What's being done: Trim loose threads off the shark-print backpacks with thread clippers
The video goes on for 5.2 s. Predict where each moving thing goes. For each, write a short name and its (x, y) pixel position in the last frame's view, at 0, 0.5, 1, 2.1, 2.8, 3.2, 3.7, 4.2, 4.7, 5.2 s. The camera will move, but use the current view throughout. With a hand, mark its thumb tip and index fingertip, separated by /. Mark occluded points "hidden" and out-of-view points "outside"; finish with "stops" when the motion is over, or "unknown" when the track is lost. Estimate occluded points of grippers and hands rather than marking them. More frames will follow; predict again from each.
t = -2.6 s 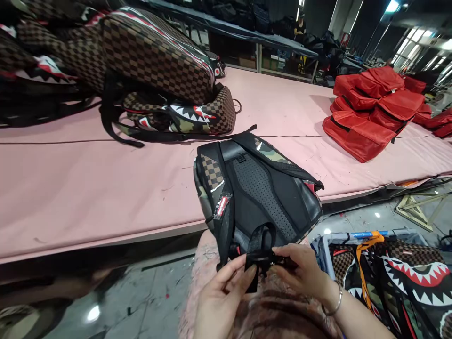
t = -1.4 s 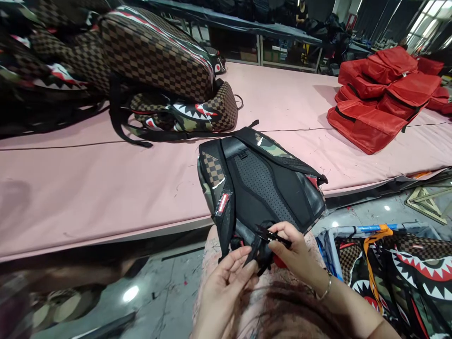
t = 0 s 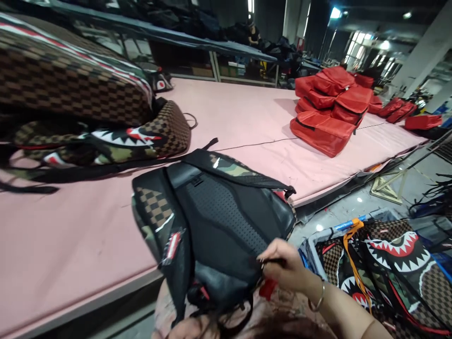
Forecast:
shark-print checkered backpack with black back panel: hidden (210, 225) (166, 252) (159, 252) (156, 257) (159, 258) (162, 253) stops
black thread clippers with red tag: (273, 261) (295, 191) (253, 254) (245, 263) (241, 263) (245, 273) (233, 291) (243, 248) (247, 240) (260, 266)
right hand: (264, 263)/(259, 258) (289, 196)/(290, 194) (232, 296)/(242, 265) (238, 277)/(237, 265) (236, 275)/(237, 269) (231, 300)/(232, 280) (233, 289)/(231, 286) (245, 256)/(240, 247) (245, 252)/(240, 242) (246, 270)/(241, 272)

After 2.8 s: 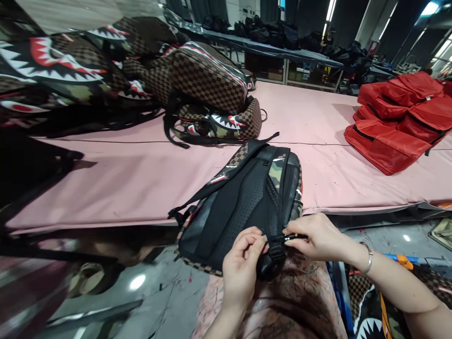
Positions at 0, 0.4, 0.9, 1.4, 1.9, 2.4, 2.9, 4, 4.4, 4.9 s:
black thread clippers with red tag: (293, 236) (290, 247) (280, 256) (294, 226) (296, 221) (304, 247) (305, 224) (301, 214) (297, 233) (292, 234)
left hand: (261, 239)/(262, 248) (266, 222)/(263, 234) (272, 226)/(262, 231) (264, 227)/(257, 227) (267, 226)/(258, 228) (263, 216)/(256, 218) (269, 214)/(263, 219) (265, 216)/(260, 220) (261, 225)/(260, 222) (261, 224)/(260, 222)
right hand: (289, 244)/(289, 239) (277, 262)/(279, 247) (281, 255)/(278, 252) (294, 233)/(291, 224) (293, 230)/(291, 221) (292, 245)/(288, 245) (299, 229)/(302, 227) (297, 223)/(298, 219) (294, 239)/(294, 229) (294, 242)/(293, 232)

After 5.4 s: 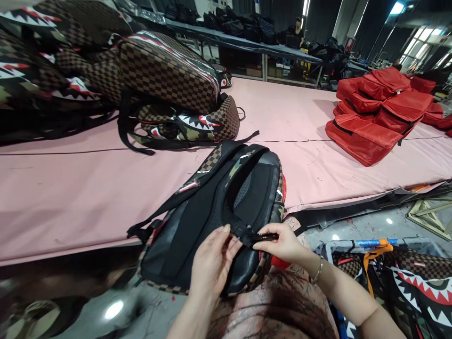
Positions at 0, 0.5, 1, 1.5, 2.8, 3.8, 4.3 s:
black thread clippers with red tag: (265, 236) (257, 245) (267, 243) (266, 245) (267, 249) (271, 236) (259, 248)
left hand: (230, 231)/(227, 229) (242, 254)/(245, 248) (241, 250)/(234, 256) (236, 243)/(243, 250) (242, 251)/(247, 247) (244, 246)/(242, 252) (240, 252)/(244, 256)
right hand: (254, 246)/(257, 237) (248, 250)/(247, 249) (256, 251)/(259, 252) (259, 253)/(257, 245) (273, 259)/(271, 247) (269, 242)/(267, 236) (251, 251)/(255, 251)

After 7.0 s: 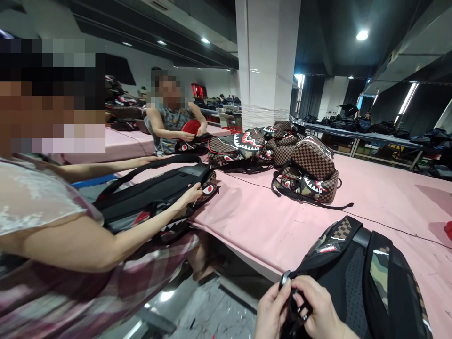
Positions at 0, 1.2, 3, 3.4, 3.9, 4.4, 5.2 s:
shark-print checkered backpack with black back panel: (353, 287) (357, 325) (374, 321) (359, 319) (364, 321) (363, 324) (355, 308)
black thread clippers with red tag: (302, 309) (301, 268) outside outside outside (367, 337) (360, 317)
left hand: (291, 283)/(294, 281) (301, 284)/(298, 276) (280, 280)/(277, 270) (334, 268)/(325, 260) (353, 337)/(335, 310) (350, 336)/(333, 309) (334, 324)/(330, 306)
right hand: (300, 297)/(290, 287) (297, 277)/(299, 284) outside outside/(355, 333) outside (361, 338)/(360, 338) (355, 321)/(355, 321)

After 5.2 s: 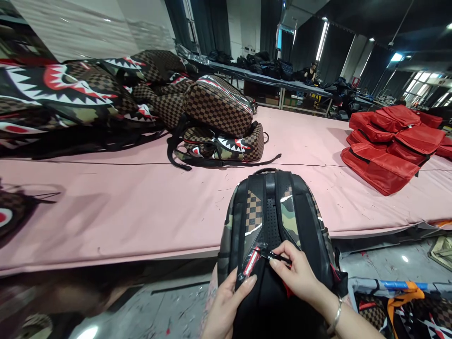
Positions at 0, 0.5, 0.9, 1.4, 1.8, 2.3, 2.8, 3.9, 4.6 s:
shark-print checkered backpack with black back panel: (275, 250) (270, 255) (262, 252) (259, 248) (254, 251) (254, 254) (251, 248) (249, 251) (252, 253)
black thread clippers with red tag: (277, 256) (272, 238) (259, 229) (253, 225) (242, 236) (231, 237) (244, 224) (238, 228) (234, 234)
left hand: (254, 277)/(255, 260) (243, 275)/(244, 263) (229, 275)/(236, 261) (222, 274)/(231, 260) (223, 273)/(231, 262) (220, 269)/(231, 255) (211, 268)/(223, 243) (215, 265)/(224, 242) (221, 267)/(228, 237)
right hand: (272, 263)/(274, 261) (267, 246)/(268, 242) (257, 238)/(257, 234) (251, 233)/(252, 229) (239, 245)/(240, 241) (229, 244)/(230, 237) (244, 228)/(238, 224) (240, 233)/(236, 229) (233, 241)/(229, 236)

